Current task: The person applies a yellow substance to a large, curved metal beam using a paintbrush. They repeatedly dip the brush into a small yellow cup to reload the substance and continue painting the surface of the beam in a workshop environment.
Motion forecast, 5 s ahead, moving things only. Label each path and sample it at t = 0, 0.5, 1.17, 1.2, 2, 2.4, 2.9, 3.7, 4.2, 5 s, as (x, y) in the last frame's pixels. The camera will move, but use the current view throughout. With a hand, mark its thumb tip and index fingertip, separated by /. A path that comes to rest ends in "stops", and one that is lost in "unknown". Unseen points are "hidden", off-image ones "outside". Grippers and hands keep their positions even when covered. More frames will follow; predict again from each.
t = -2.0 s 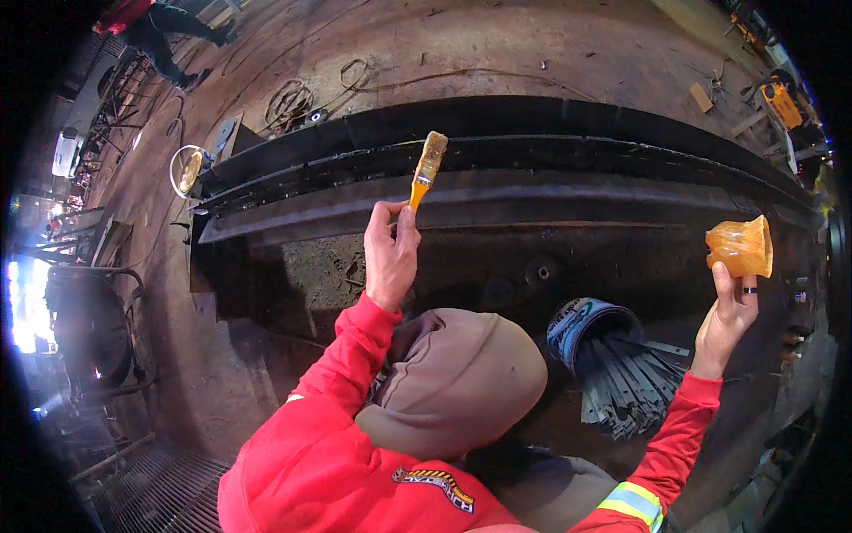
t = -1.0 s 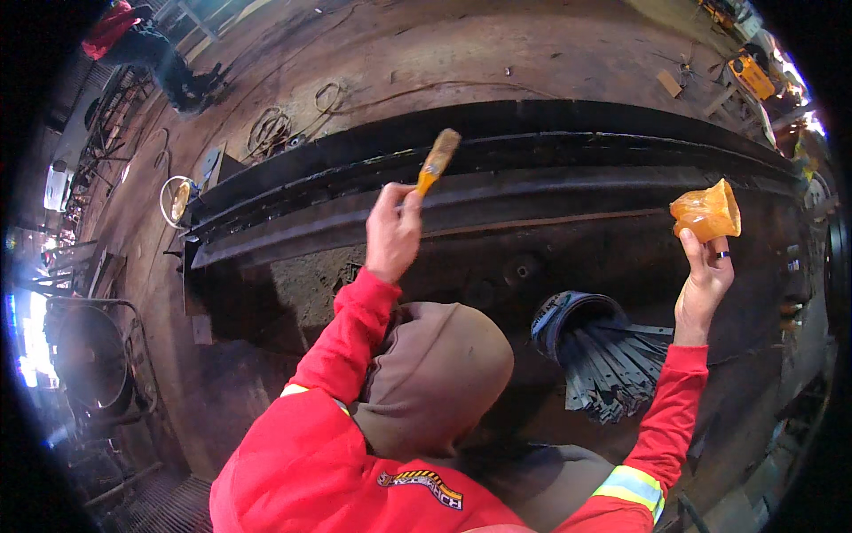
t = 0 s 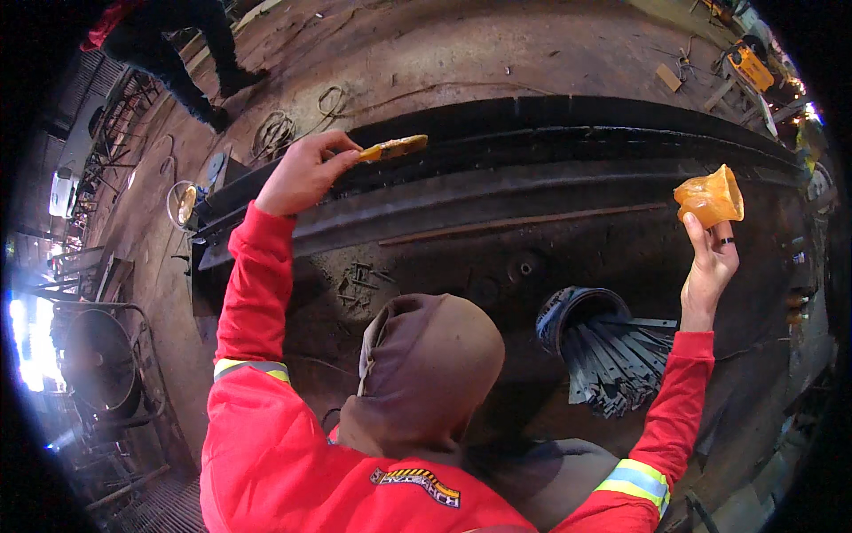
yellow-handled paintbrush: (382, 151) (336, 170) (472, 163) (475, 163) (498, 150) (445, 157) (464, 154) (492, 150) (523, 141) (534, 143)
left hand: (349, 155)/(348, 153) (313, 194)/(321, 192) (464, 196)/(458, 186) (464, 196)/(457, 185) (488, 171)/(485, 174) (437, 186)/(431, 176) (453, 180)/(447, 168) (481, 176)/(477, 164) (509, 167)/(506, 155) (522, 161)/(516, 163)

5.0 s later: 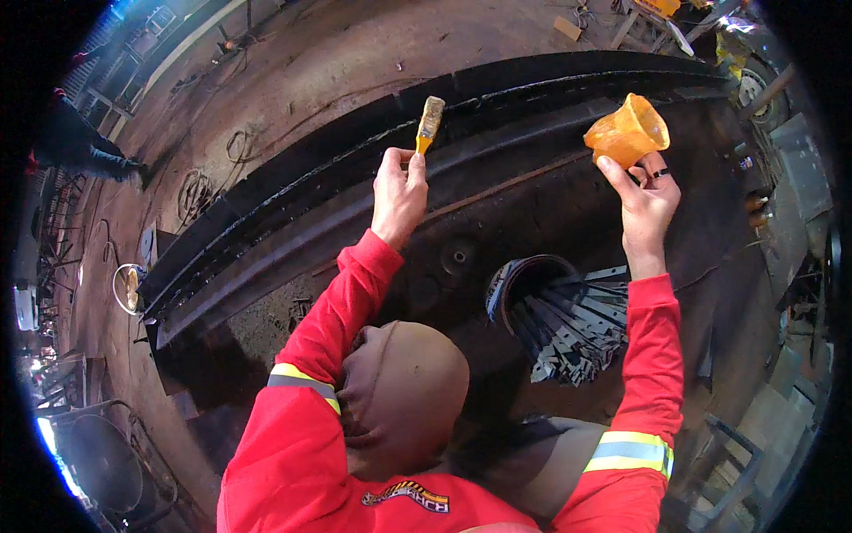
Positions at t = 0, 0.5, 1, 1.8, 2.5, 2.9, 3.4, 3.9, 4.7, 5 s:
yellow-handled paintbrush: (425, 136) (427, 153) (413, 143) (369, 160) (252, 253) (244, 263) (226, 236) (452, 196) (437, 128) (470, 148)
small yellow cup: (627, 132) (615, 140) (618, 135) (596, 136) (606, 137) (589, 133) (500, 163) (491, 196) (496, 184) (496, 187)
left hand: (417, 158)/(413, 162) (421, 170)/(420, 177) (410, 162)/(412, 170) (363, 184)/(356, 186) (256, 277)/(260, 282) (247, 291)/(253, 298) (211, 285)/(205, 268) (406, 188)/(400, 178) (375, 133)/(379, 150) (415, 157)/(414, 165)
right hand: (602, 161)/(617, 140) (593, 168)/(608, 148) (595, 167)/(607, 146) (575, 167)/(588, 145) (587, 169)/(603, 139) (570, 170)/(585, 138) (500, 208)/(520, 158) (499, 230)/(514, 181) (495, 227)/(520, 182) (492, 222)/(519, 178)

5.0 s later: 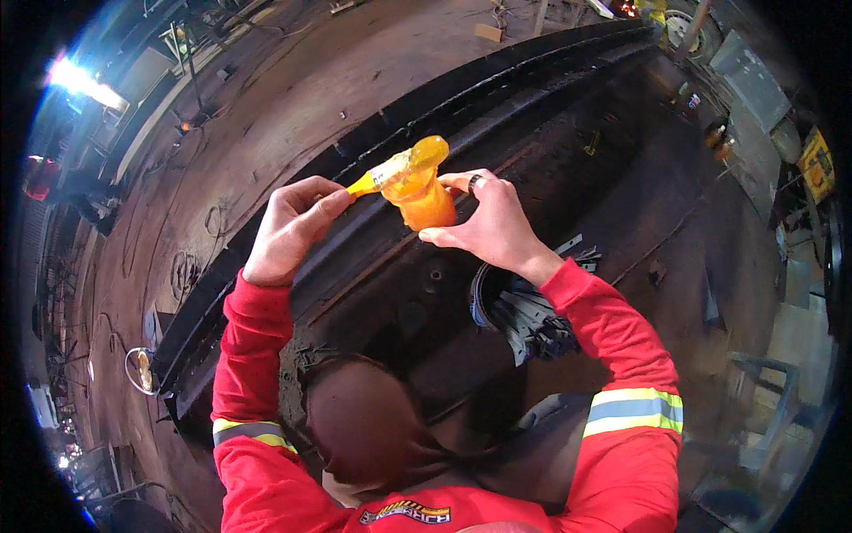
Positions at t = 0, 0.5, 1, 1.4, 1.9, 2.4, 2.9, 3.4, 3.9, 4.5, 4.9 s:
yellow-handled paintbrush: (387, 173) (341, 172) (255, 36) (364, 163) (309, 218) (309, 221) (306, 208) (327, 219) (298, 208) (323, 198) (325, 184)
small yellow cup: (423, 200) (454, 161) (439, 173) (453, 152) (495, 132) (504, 123) (510, 121) (505, 126) (506, 126) (508, 128) (510, 139)
left hand: (342, 194)/(347, 201) (294, 194)/(306, 203) (214, 94)/(239, 85) (327, 205)/(326, 193) (300, 237)/(295, 234) (295, 241)/(288, 233) (285, 234)/(280, 227) (318, 234)/(309, 232) (280, 232)/(276, 227) (309, 211)/(300, 209) (307, 202)/(297, 200)
right hand: (428, 231)/(444, 185) (448, 199)/(466, 170) (439, 210)/(459, 172) (447, 190)/(465, 158) (483, 166)/(503, 139) (492, 158)/(510, 127) (497, 156)/(513, 125) (494, 161)/(513, 128) (495, 158)/(513, 128) (495, 161)/(512, 126) (501, 150)/(513, 128)

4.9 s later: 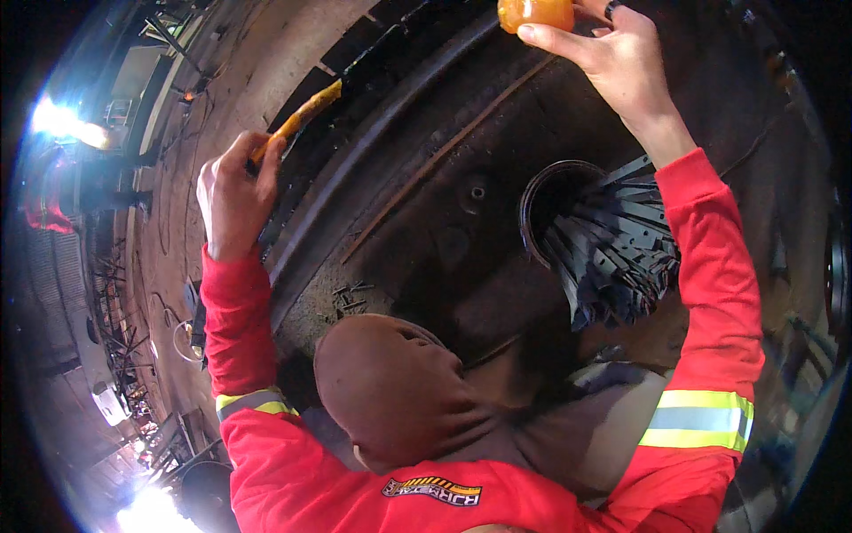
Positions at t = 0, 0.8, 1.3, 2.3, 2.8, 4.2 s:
yellow-handled paintbrush: (300, 117) (326, 97) (336, 83) (349, 89) (317, 127) (289, 150)
small yellow cup: (537, 12) (522, 21) (501, 24) (512, 24) (496, 32) hidden
left hand: (281, 144)/(271, 145) (298, 125)/(300, 110) (306, 111)/(308, 96) (321, 115)/(321, 109) (293, 152)/(301, 135) (267, 176)/(266, 167)

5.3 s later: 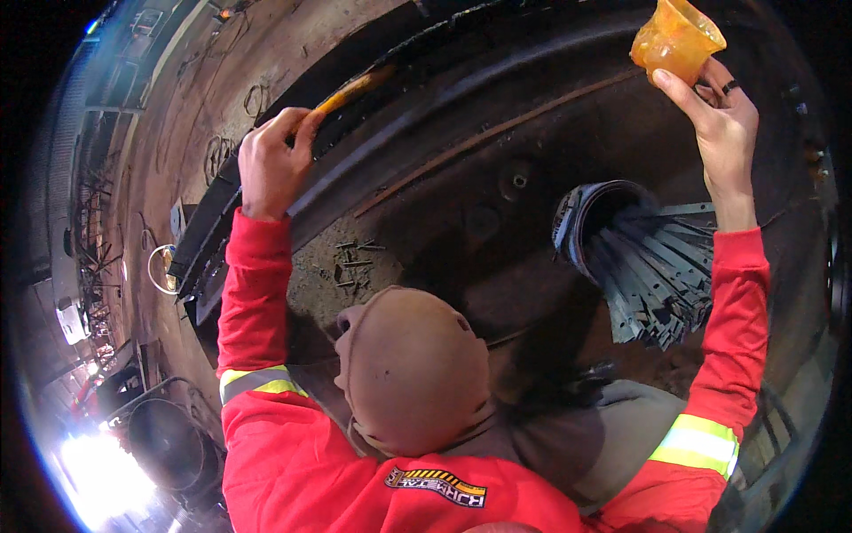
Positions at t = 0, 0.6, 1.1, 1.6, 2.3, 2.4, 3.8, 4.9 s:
yellow-handled paintbrush: (342, 96) (313, 114) (377, 68) (302, 139) (302, 99) (321, 94) outside hidden
small yellow cup: (678, 41) (681, 40) (685, 37) (667, 42) (569, 83) (571, 86) (569, 76) (591, 56)
left hand: (312, 120)/(308, 119) (283, 139)/(281, 135) (350, 88)/(341, 88) (284, 153)/(279, 152) (251, 153)/(247, 137) (249, 151)/(244, 127) (341, 37)/(319, 14) unknown
right hand: (661, 76)/(672, 45) (663, 78)/(675, 48) (669, 78)/(679, 49) (650, 81)/(660, 52) (581, 138)/(599, 71) (581, 141)/(598, 72) (570, 137)/(600, 75) (587, 108)/(608, 65)

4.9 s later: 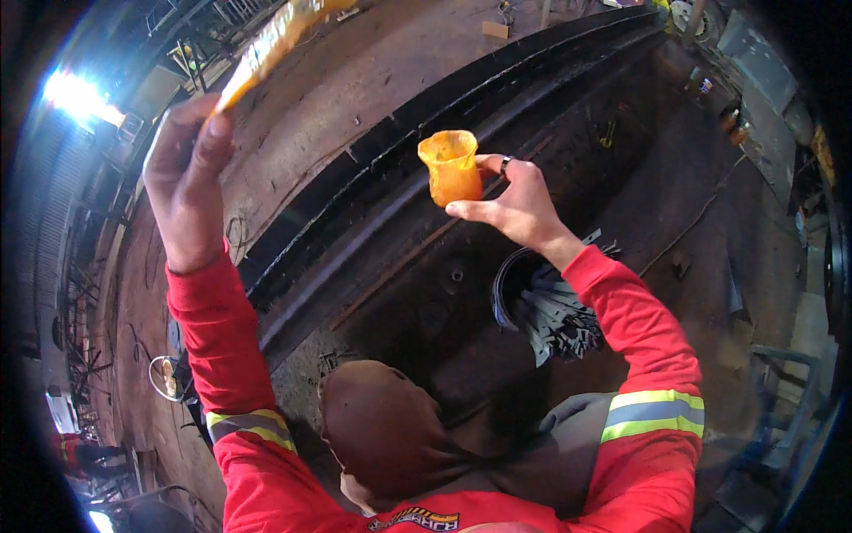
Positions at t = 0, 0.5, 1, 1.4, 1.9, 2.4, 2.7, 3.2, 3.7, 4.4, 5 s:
yellow-handled paintbrush: (264, 53) (263, 227) (282, 271) (276, 282) (280, 273) (278, 274) (283, 260) (288, 263) (278, 273) (261, 294) (254, 306)
small yellow cup: (451, 168) (483, 152) (470, 161) (476, 159) (474, 164) (477, 155) (482, 147) (480, 152) (482, 151) (483, 146) (478, 151)
left hand: (220, 116)/(223, 104) (233, 271)/(233, 264) (263, 288)/(262, 289) (261, 303)/(258, 300) (266, 295)/(264, 287) (267, 296)/(261, 289) (270, 287)/(265, 279) (280, 283)/(274, 278) (263, 296)/(259, 290) (248, 323)/(241, 320) (244, 327)/(237, 325)
right hand: (452, 207)/(469, 167) (477, 191)/(486, 159) (465, 199)/(475, 167) (473, 198)/(481, 167) (473, 202)/(480, 170) (476, 193)/(481, 162) stops

